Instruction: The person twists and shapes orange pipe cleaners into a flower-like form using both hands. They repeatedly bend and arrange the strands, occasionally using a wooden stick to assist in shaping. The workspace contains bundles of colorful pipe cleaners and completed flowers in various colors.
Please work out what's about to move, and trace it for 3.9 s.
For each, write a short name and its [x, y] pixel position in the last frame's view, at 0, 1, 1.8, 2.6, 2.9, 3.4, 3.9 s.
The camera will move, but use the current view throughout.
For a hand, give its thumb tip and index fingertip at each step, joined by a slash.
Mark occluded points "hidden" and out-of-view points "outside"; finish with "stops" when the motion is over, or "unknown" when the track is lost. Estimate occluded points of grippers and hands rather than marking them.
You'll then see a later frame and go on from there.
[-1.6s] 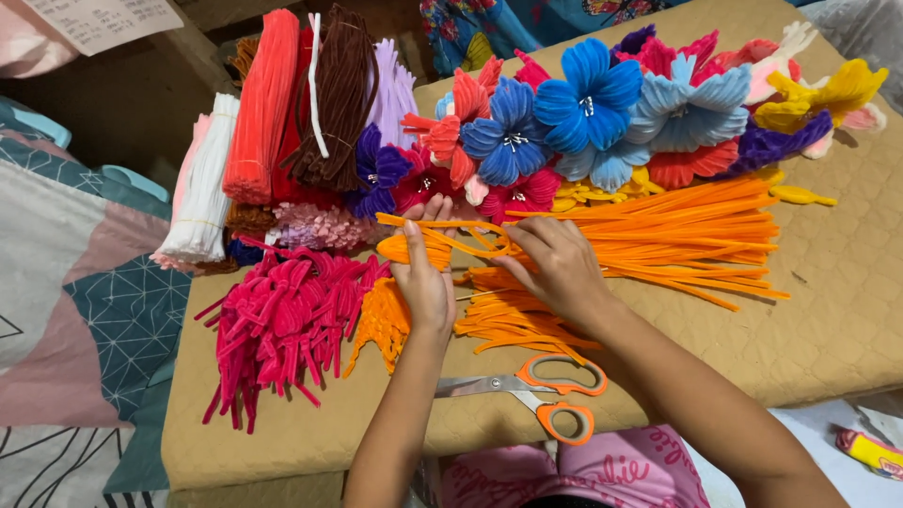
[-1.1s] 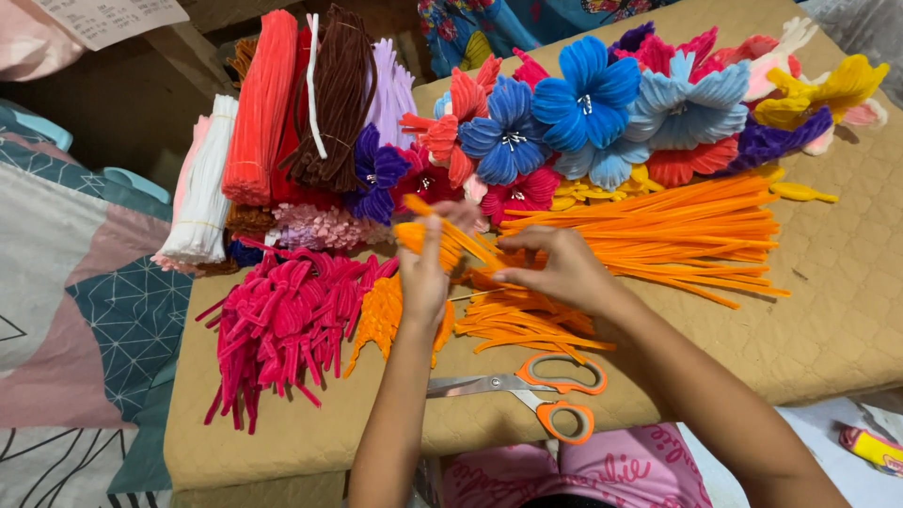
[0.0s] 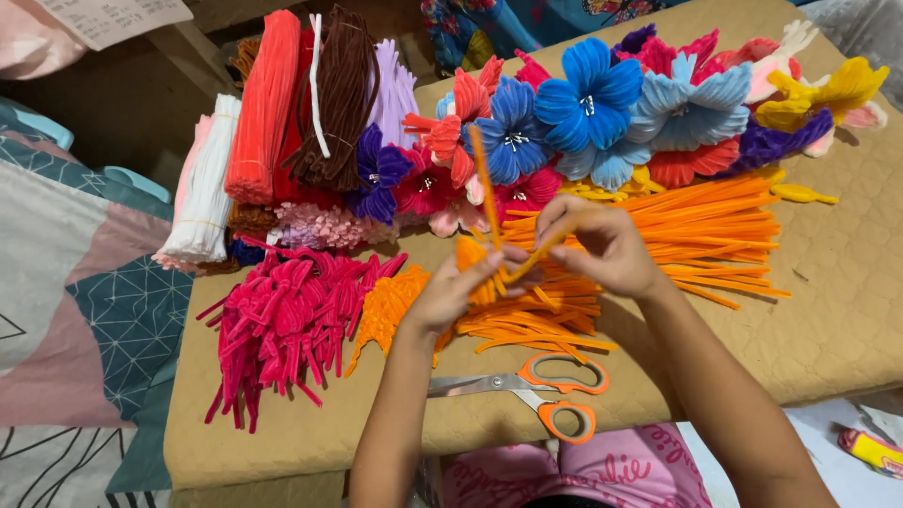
orange pipe cleaner bunch (petal): [487, 271] [510, 286] [506, 286] [519, 293] [496, 320] [492, 342] [488, 352]
left hand: [509, 257]/[524, 251] [504, 261]/[523, 255] [501, 294]/[483, 310] [513, 300]/[517, 315] [493, 323]/[498, 334] [495, 351]/[466, 369] [490, 367]/[480, 387]
right hand: [539, 250]/[534, 247] [516, 299]/[527, 320] [508, 283]/[510, 269] [507, 281]/[507, 281] [629, 155]/[627, 156] [517, 362]/[485, 332] [514, 356]/[506, 354]

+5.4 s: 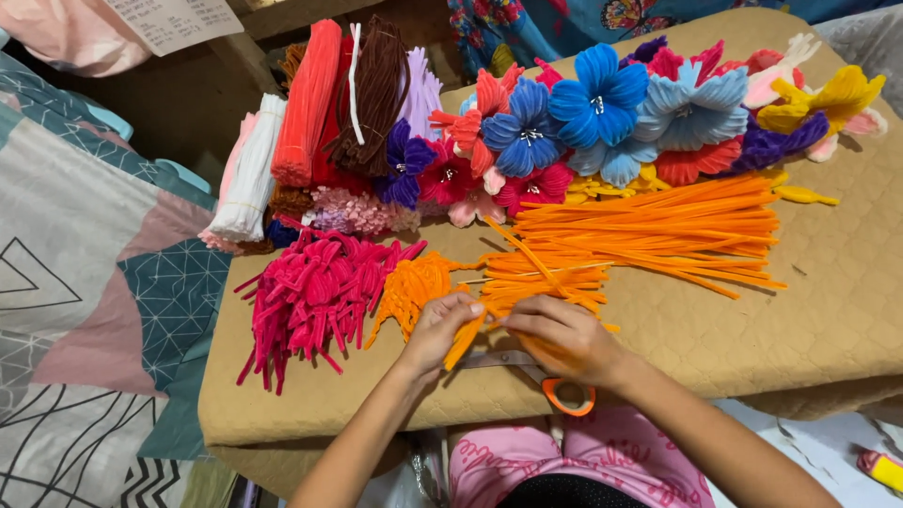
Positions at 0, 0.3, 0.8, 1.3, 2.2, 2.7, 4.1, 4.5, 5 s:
orange pipe cleaner bunch (petal): [477, 325] [488, 343] [513, 325] [491, 300] [458, 290] [490, 313] [485, 347] [452, 333] [438, 320]
thin wooden stick: [539, 272] [539, 272] [539, 272] hidden hidden hidden [473, 320] [443, 301] [424, 306]
short orange pipe cleaner piece: hidden hidden [569, 404] [567, 457] stops
left hand: [488, 305]/[486, 311] [500, 333]/[496, 338] [502, 329]/[500, 324] [493, 308]/[489, 304] [449, 273]/[464, 275] [480, 302]/[485, 308] [484, 319]/[474, 337] [452, 309]/[449, 315] [439, 309]/[438, 308]
right hand: [518, 325]/[502, 322] [514, 336]/[499, 330] [511, 317]/[520, 330] [498, 293]/[501, 298] [583, 279]/[585, 273] [749, 250]/[731, 239] [572, 297]/[560, 291] [512, 351]/[525, 361] [504, 334]/[499, 338]

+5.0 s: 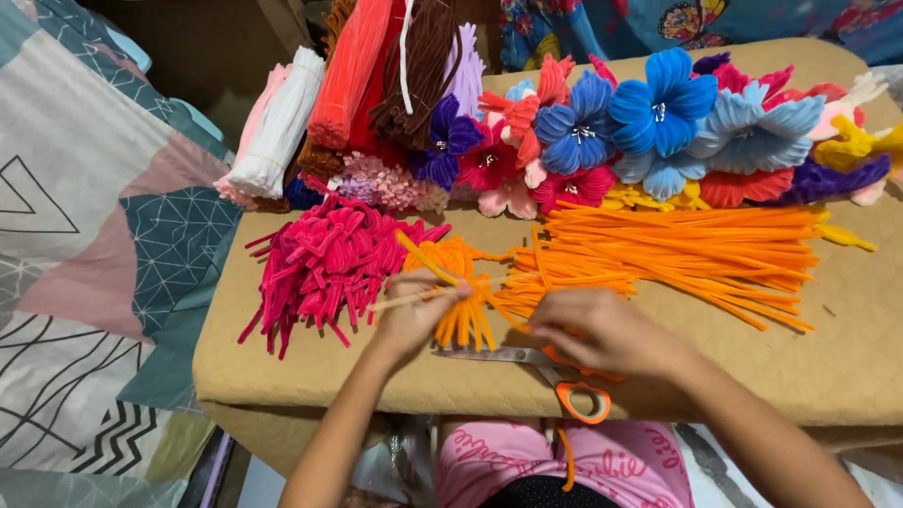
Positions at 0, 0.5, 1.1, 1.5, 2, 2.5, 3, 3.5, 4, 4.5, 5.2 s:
orange pipe cleaner bunch (petal): [470, 308] [482, 343] [470, 314] [480, 317] [483, 317] [483, 324] [491, 343] [499, 346] [505, 317] [529, 310] [546, 321]
thin wooden stick: [451, 291] [448, 326] [455, 287] [461, 292] [468, 295] [463, 308] [466, 325] [480, 327] [481, 301] [496, 284] [499, 343]
left hand: [470, 296]/[469, 294] [490, 329]/[490, 326] [471, 290]/[473, 298] [478, 295]/[477, 303] [478, 289]/[476, 307] [479, 304]/[483, 310] [495, 327]/[495, 326] [507, 335]/[508, 330] [519, 317]/[489, 270] [525, 322]/[472, 255] [512, 277]/[507, 276]
right hand: [538, 332]/[532, 335] [554, 288]/[541, 287] [531, 316]/[527, 315] [539, 307]/[532, 307] [535, 315]/[530, 312] [541, 314]/[533, 312] [540, 295]/[548, 311] [536, 299]/[525, 333] [517, 318]/[514, 311] [536, 294]/[531, 292] [552, 324]/[557, 324]

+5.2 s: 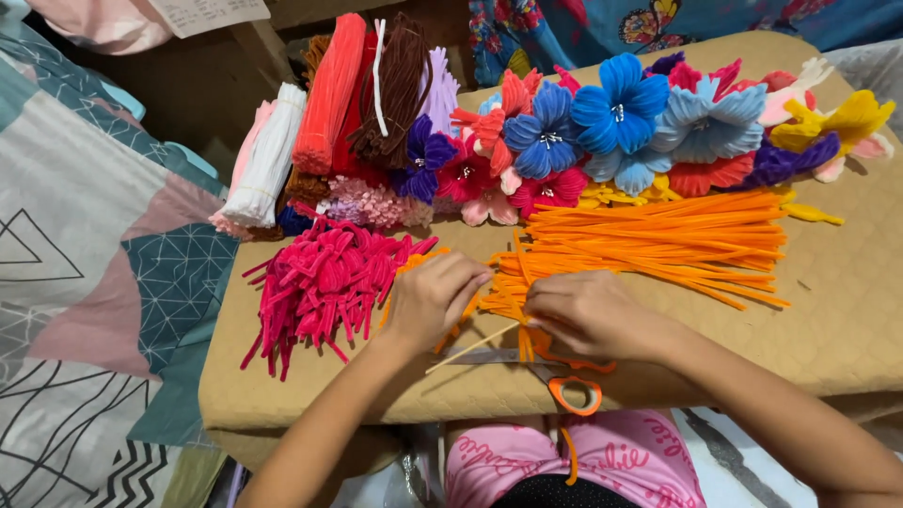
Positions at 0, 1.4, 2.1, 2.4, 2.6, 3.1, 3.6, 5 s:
orange pipe cleaner bunch (petal): [525, 317] [533, 295] [524, 302] [530, 324] [535, 299] [539, 303] [519, 261] [503, 227]
thin wooden stick: [483, 343] [493, 282] [493, 289] [477, 333] [495, 288] [494, 290] [478, 240] [580, 174]
left hand: [488, 279]/[484, 279] [493, 315]/[496, 310] [493, 314]/[493, 314] [486, 301]/[483, 298] [489, 309]/[484, 307] [487, 310]/[489, 300] [491, 253]/[500, 262] [505, 221]/[465, 176]
right hand: [530, 321]/[536, 320] [548, 282]/[542, 278] [538, 284]/[526, 284] [540, 311]/[530, 312] [553, 284]/[545, 284] [549, 287]/[540, 287] [546, 244]/[538, 237] [629, 190]/[636, 168]

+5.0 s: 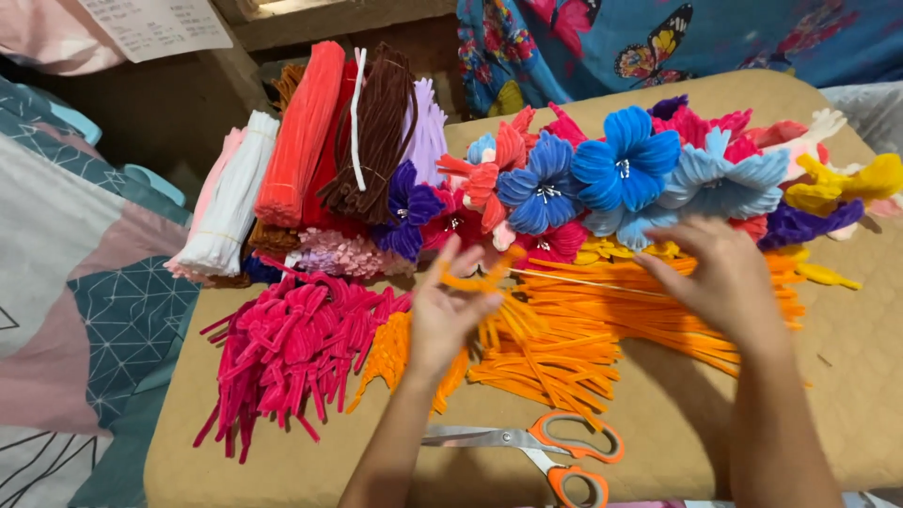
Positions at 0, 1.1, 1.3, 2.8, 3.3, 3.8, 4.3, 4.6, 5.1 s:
orange pipe cleaner bunch (petal): [497, 299] [569, 314] [581, 310] [509, 301] [515, 312] [534, 337] [531, 333] [528, 346] [522, 338]
left hand: [500, 297]/[454, 237] [536, 322]/[525, 318] [546, 341]/[533, 345] [485, 281]/[481, 290] [512, 304]/[502, 292] [535, 322]/[534, 313] [538, 338]/[527, 373] [540, 374]/[560, 364] [548, 352]/[563, 324]
right hand: [638, 261]/[644, 235] [581, 304]/[579, 304] [590, 283]/[588, 283] [580, 290]/[583, 293] [580, 298]/[572, 272] [546, 321]/[550, 320] [551, 328]/[545, 324] [549, 339]/[547, 336] [533, 329]/[527, 297]

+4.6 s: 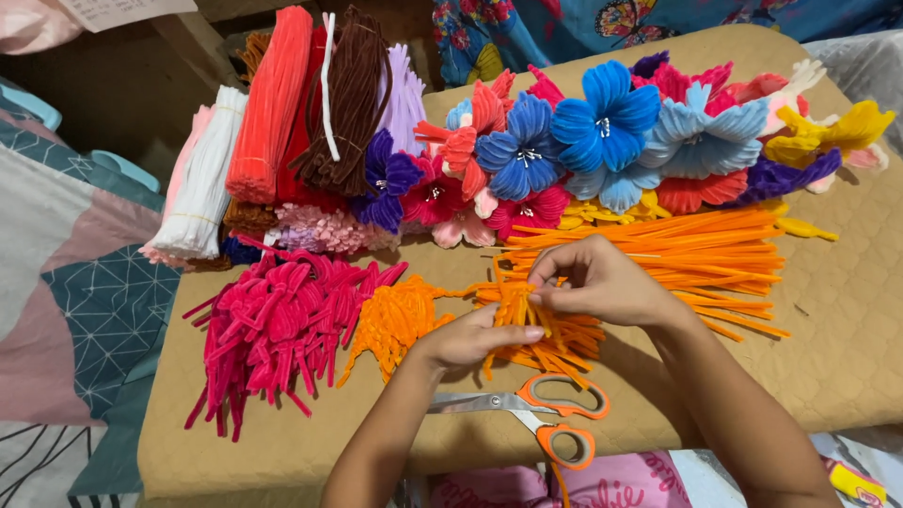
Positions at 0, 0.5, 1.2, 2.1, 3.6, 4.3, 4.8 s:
orange pipe cleaner bunch (petal): [516, 310] [511, 304] [541, 357] [486, 286] [505, 299] [466, 281] [465, 284]
left hand: [529, 338]/[549, 328] [537, 316]/[551, 288] [563, 380]/[578, 401] [508, 271]/[514, 249] [543, 302]/[554, 286] [482, 258]/[491, 217] [484, 261]/[494, 217]
right hand: [537, 302]/[535, 299] [521, 293]/[514, 261] [555, 342]/[531, 328] [520, 287]/[511, 273] [530, 290]/[526, 270] [497, 310]/[492, 260] [496, 301]/[490, 258]

